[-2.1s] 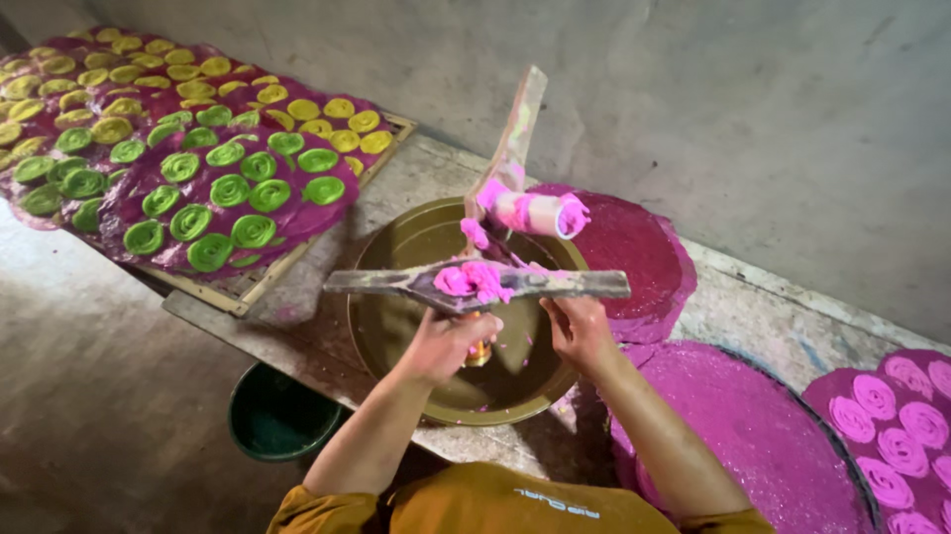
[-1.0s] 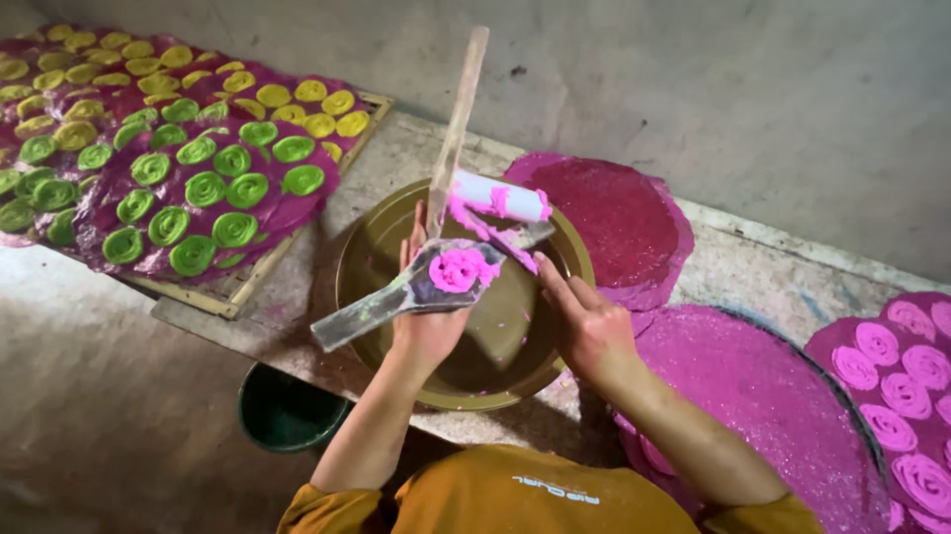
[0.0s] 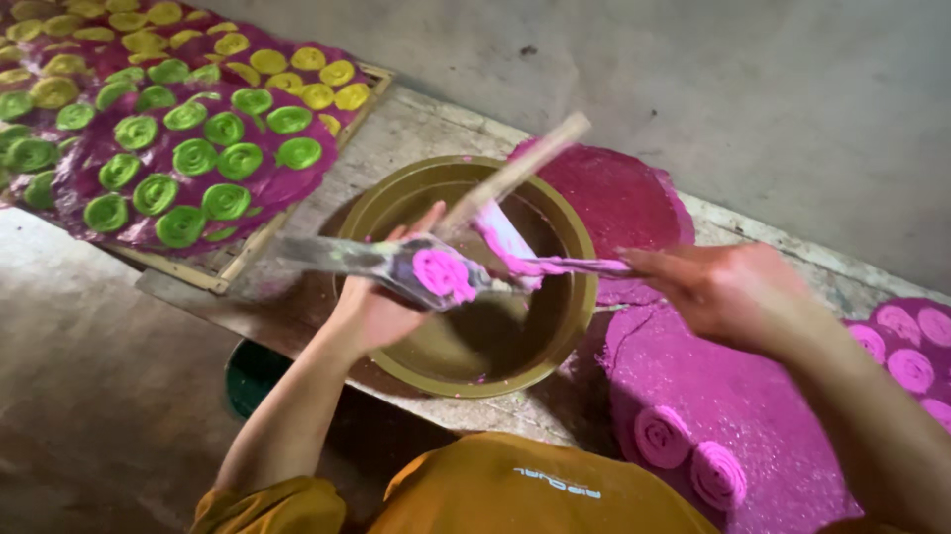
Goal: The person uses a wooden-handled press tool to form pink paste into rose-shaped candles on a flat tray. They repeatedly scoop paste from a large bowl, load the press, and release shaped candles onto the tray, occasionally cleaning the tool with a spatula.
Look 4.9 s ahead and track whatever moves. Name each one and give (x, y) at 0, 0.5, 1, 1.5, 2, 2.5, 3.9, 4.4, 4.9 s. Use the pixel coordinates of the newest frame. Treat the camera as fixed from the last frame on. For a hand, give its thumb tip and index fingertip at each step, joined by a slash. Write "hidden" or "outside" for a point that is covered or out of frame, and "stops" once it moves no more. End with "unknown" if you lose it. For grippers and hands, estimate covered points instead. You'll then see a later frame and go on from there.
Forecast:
dark wooden-handled press barrel with copper tube: (431, 273) (463, 305) (427, 309) (440, 322) (423, 337) (423, 334) (454, 318) (438, 294) (436, 337)
light wooden-handled plunger with white tube: (475, 211) (473, 209) (478, 233) (523, 251) (526, 266) (502, 256) (462, 233) (445, 219) (480, 247)
thin paste-covered spatula: (557, 267) (497, 239) (589, 175) (537, 268) (595, 256) (635, 238) (535, 255) (516, 287) (553, 275)
left hand: (453, 297)/(451, 242) (469, 340)/(482, 288) (433, 346)/(486, 290) (440, 354)/(502, 309) (409, 365)/(496, 325) (404, 356)/(468, 323) (470, 346)/(427, 249) (453, 330)/(439, 278) (457, 369)/(438, 285)
right hand: (661, 286)/(631, 257) (535, 272)/(528, 242) (606, 230)/(611, 205) (583, 267)/(567, 249) (625, 249)/(612, 227) (659, 261)/(643, 239) (579, 294)/(571, 260) (574, 306)/(552, 284) (603, 304)/(580, 299)

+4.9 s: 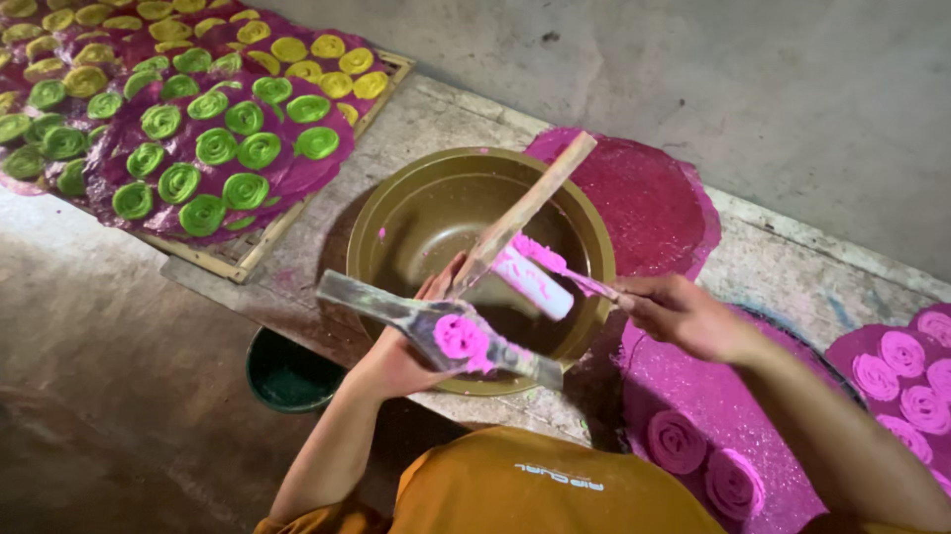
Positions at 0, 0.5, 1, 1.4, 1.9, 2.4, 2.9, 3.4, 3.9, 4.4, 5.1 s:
dark wooden-handled press barrel with copper tube: (450, 335) (448, 307) (453, 307) (431, 295) (417, 264) (398, 248) (448, 283) (362, 267) (629, 400) (685, 391) (739, 383)
light wooden-handled plunger with white tube: (498, 245) (462, 225) (501, 261) (462, 240) (419, 183) (409, 183) (482, 222) (401, 193) (760, 333) (833, 458) (862, 416)
thin paste-covered spatula: (572, 276) (567, 246) (532, 306) (510, 305) (504, 278) (491, 267) (511, 277) (498, 317) (470, 284) stops
left hand: (471, 368)/(454, 284) (475, 332)/(428, 245) (475, 311)/(458, 256) (445, 303)/(422, 244) (442, 263)/(386, 212) (434, 264)/(380, 211) (469, 306)/(438, 230) (399, 291)/(396, 271) (606, 427)/(636, 430) (718, 441)/(709, 421) (738, 415)/(742, 399)
right hand: (624, 306)/(599, 299) (609, 279)/(599, 266) (574, 313)/(563, 302) (565, 332)/(544, 300) (534, 333)/(519, 304) (506, 327)/(498, 308) (520, 301)/(523, 291) (532, 353)/(508, 292) (826, 338)/(737, 325) (838, 468)/(873, 466) (891, 529)/(800, 421)

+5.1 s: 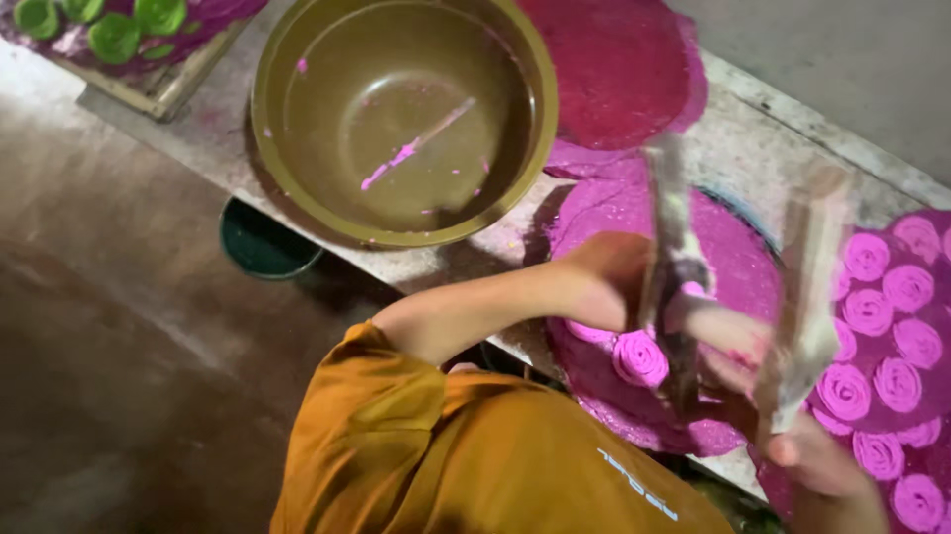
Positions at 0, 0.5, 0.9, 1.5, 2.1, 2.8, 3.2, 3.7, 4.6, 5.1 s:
dark wooden-handled press barrel with copper tube: (676, 282) (806, 307) (733, 299) (690, 341) (680, 310) (683, 318) (692, 296) (725, 305) (725, 364) (742, 450)
light wooden-handled plunger with white tube: (795, 334) (898, 410) (838, 334) (782, 361) (748, 323) (759, 332) (760, 310) (799, 321) (808, 384) (858, 489)
left hand: (663, 315)/(675, 299) (610, 229)/(602, 205) (571, 274)/(540, 218) (684, 233)/(728, 225) (650, 174)/(689, 189) (658, 170)/(693, 188) (676, 146)/(709, 165) (701, 154)/(740, 176) (715, 187)/(750, 225) (759, 238)/(810, 292)
right hand: (770, 449)/(732, 329) (787, 470)/(776, 369) (804, 430)/(736, 355) (819, 434)/(736, 418) (786, 402)/(725, 421) (811, 426)/(739, 437) (786, 393)/(743, 412) (830, 395)/(771, 420) (856, 480)/(759, 475) outside

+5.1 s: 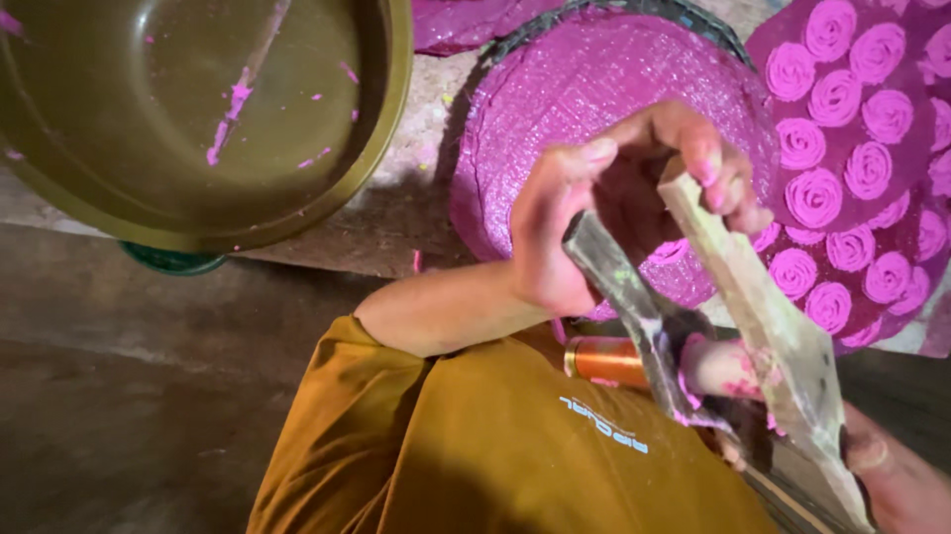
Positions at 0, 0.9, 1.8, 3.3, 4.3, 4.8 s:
dark wooden-handled press barrel with copper tube: (666, 356) (590, 245) (365, 229) (514, 278) (64, 75) (523, 128)
light wooden-handled plunger with white tube: (788, 363) (687, 248) (336, 273) (382, 269) (229, 111) (598, 100)
left hand: (587, 145)/(674, 199) (512, 281)/(519, 214) (313, 210)/(348, 192) (388, 222)/(405, 201) (183, 86)/(221, 54) outside
right hand: (817, 422)/(743, 394) (743, 336)/(626, 303) (527, 314)/(537, 310) (577, 174)/(573, 168) (372, 92)/(310, 72) (651, 153)/(609, 206)

